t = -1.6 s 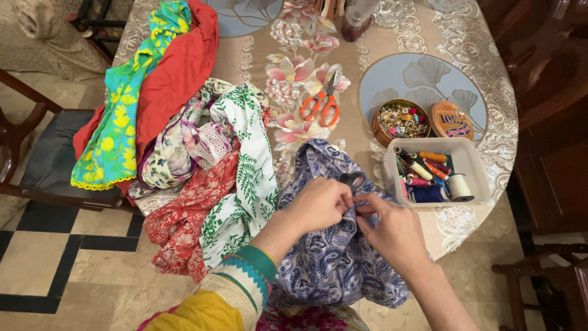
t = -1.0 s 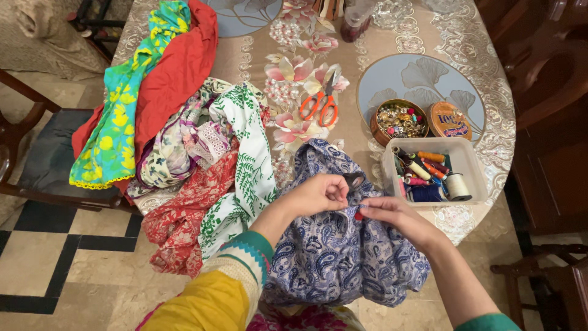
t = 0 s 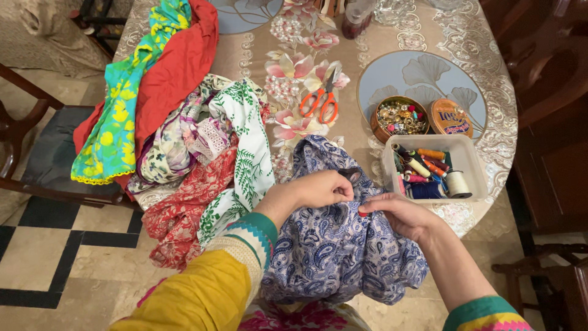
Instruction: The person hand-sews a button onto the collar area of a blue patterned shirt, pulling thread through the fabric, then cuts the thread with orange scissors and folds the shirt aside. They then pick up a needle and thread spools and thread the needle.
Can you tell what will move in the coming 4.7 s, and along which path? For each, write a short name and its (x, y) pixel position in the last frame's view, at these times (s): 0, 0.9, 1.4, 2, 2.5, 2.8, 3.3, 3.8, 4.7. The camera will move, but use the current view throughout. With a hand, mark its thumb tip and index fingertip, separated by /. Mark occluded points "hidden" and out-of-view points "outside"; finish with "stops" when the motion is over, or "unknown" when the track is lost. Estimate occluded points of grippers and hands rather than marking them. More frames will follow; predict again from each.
right hand: (364, 209)/(361, 211) (369, 210)/(365, 204) (372, 211)/(366, 205) (366, 213)/(363, 208) (362, 213)/(360, 203) stops

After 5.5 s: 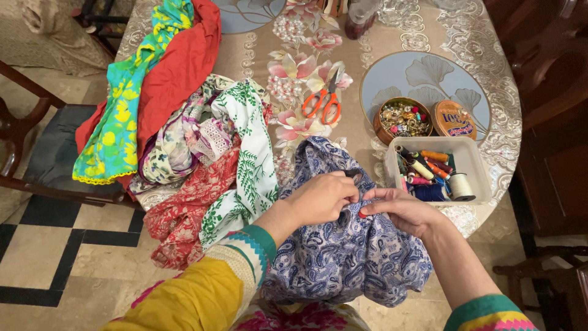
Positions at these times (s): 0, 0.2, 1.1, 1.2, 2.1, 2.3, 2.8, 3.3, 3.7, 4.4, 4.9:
small red button: (362, 214) (362, 215) (361, 216) (361, 217) (351, 210) (349, 208) hidden hidden hidden hidden hidden
left hand: (348, 203)/(353, 203) (348, 204)/(352, 203) (344, 218)/(354, 213) (345, 218)/(354, 213) (337, 219)/(352, 211) (343, 221)/(352, 214) (344, 219)/(352, 213) (332, 217)/(346, 211) stops
right hand: (365, 212)/(360, 203) (365, 212)/(361, 202) (369, 219)/(364, 213) (367, 224)/(366, 213) (351, 218)/(354, 208) (348, 216)/(353, 208) stops

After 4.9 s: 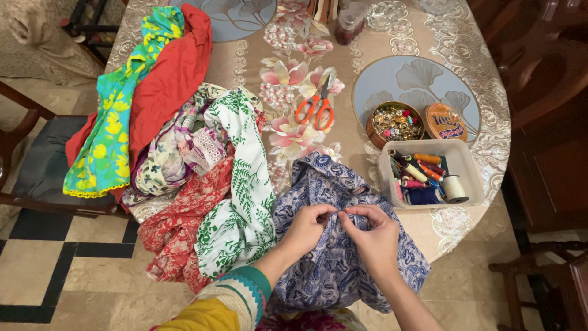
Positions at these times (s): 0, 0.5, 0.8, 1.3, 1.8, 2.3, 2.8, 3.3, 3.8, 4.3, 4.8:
small red button: hidden hidden hidden hidden hidden (350, 218) (357, 219) (358, 221) (358, 223) (365, 231) (364, 228)
left hand: (331, 220)/(340, 216) (326, 226)/(338, 219) (324, 226)/(336, 220) (325, 224)/(338, 216) (327, 225)/(338, 219) (331, 216)/(336, 216) (323, 201)/(327, 195) (314, 159)/(319, 159) (310, 152)/(310, 151) (361, 214)/(364, 214) (339, 223)/(352, 224)
right hand: (342, 218)/(347, 212) (345, 220)/(348, 214) (346, 219)/(350, 213) (346, 218)/(349, 212) (344, 219)/(346, 214) (354, 225)/(350, 213) (365, 224)/(357, 218) (365, 231)/(363, 219) (363, 227)/(362, 219) (371, 231)/(366, 223) (370, 227)/(369, 215)

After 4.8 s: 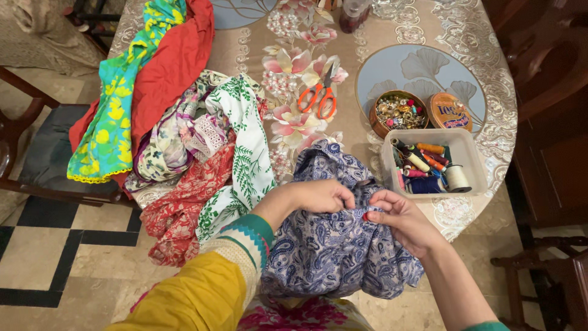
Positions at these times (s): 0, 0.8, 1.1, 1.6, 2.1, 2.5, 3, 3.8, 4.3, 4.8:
left hand: (340, 212)/(353, 213) (345, 219)/(359, 213) (348, 220)/(362, 214) (354, 220)/(362, 215) (357, 219)/(366, 214) (361, 224)/(369, 218) (355, 222)/(362, 220) (353, 222)/(358, 217) (353, 222)/(363, 216) (359, 223)/(366, 220)
right hand: (372, 215)/(371, 204) (374, 217)/(367, 206) (373, 217)/(366, 203) (374, 216)/(374, 206) (374, 217)/(374, 211) (373, 217)/(374, 213) (371, 219)/(373, 217) (371, 219)/(373, 216) (370, 217)/(372, 214) (368, 217)/(367, 216)

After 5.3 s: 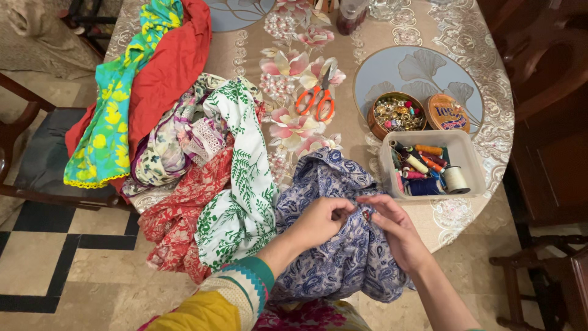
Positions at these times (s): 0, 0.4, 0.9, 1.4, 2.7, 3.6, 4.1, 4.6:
left hand: (349, 221)/(357, 216) (352, 223)/(357, 217) (351, 221)/(359, 218) (342, 221)/(357, 216) (342, 220)/(352, 214) stops
right hand: (374, 220)/(371, 207) (370, 222)/(367, 215) (370, 218)/(367, 214) (370, 216)/(366, 212) (366, 211)/(367, 211) (361, 215)/(365, 220) (366, 213)/(367, 219) (365, 216)/(360, 210)

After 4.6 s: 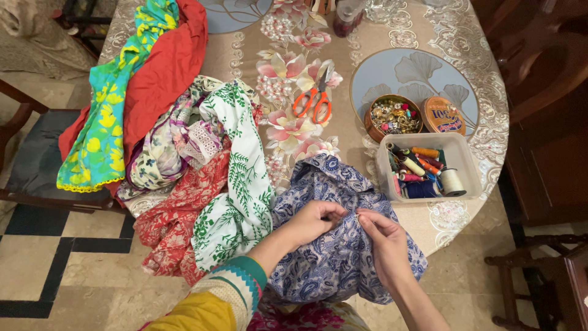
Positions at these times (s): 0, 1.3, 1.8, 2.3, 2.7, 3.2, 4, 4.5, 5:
small red button: hidden hidden hidden hidden hidden hidden (346, 217) (361, 218) (361, 214)
left hand: (336, 225)/(348, 217) (352, 207)/(351, 200) (352, 208)/(353, 204) (351, 203)/(352, 201) (346, 207)/(354, 203) (352, 171)/(354, 172) (342, 167)/(341, 169) (306, 204)/(307, 197) (321, 228)/(319, 219)
right hand: (363, 220)/(359, 214) (362, 210)/(358, 203) (361, 208)/(357, 201) (360, 209)/(357, 201) (359, 207)/(358, 200) (361, 208)/(359, 197) (361, 210)/(352, 214) (365, 219)/(361, 221) (366, 211)/(360, 213)

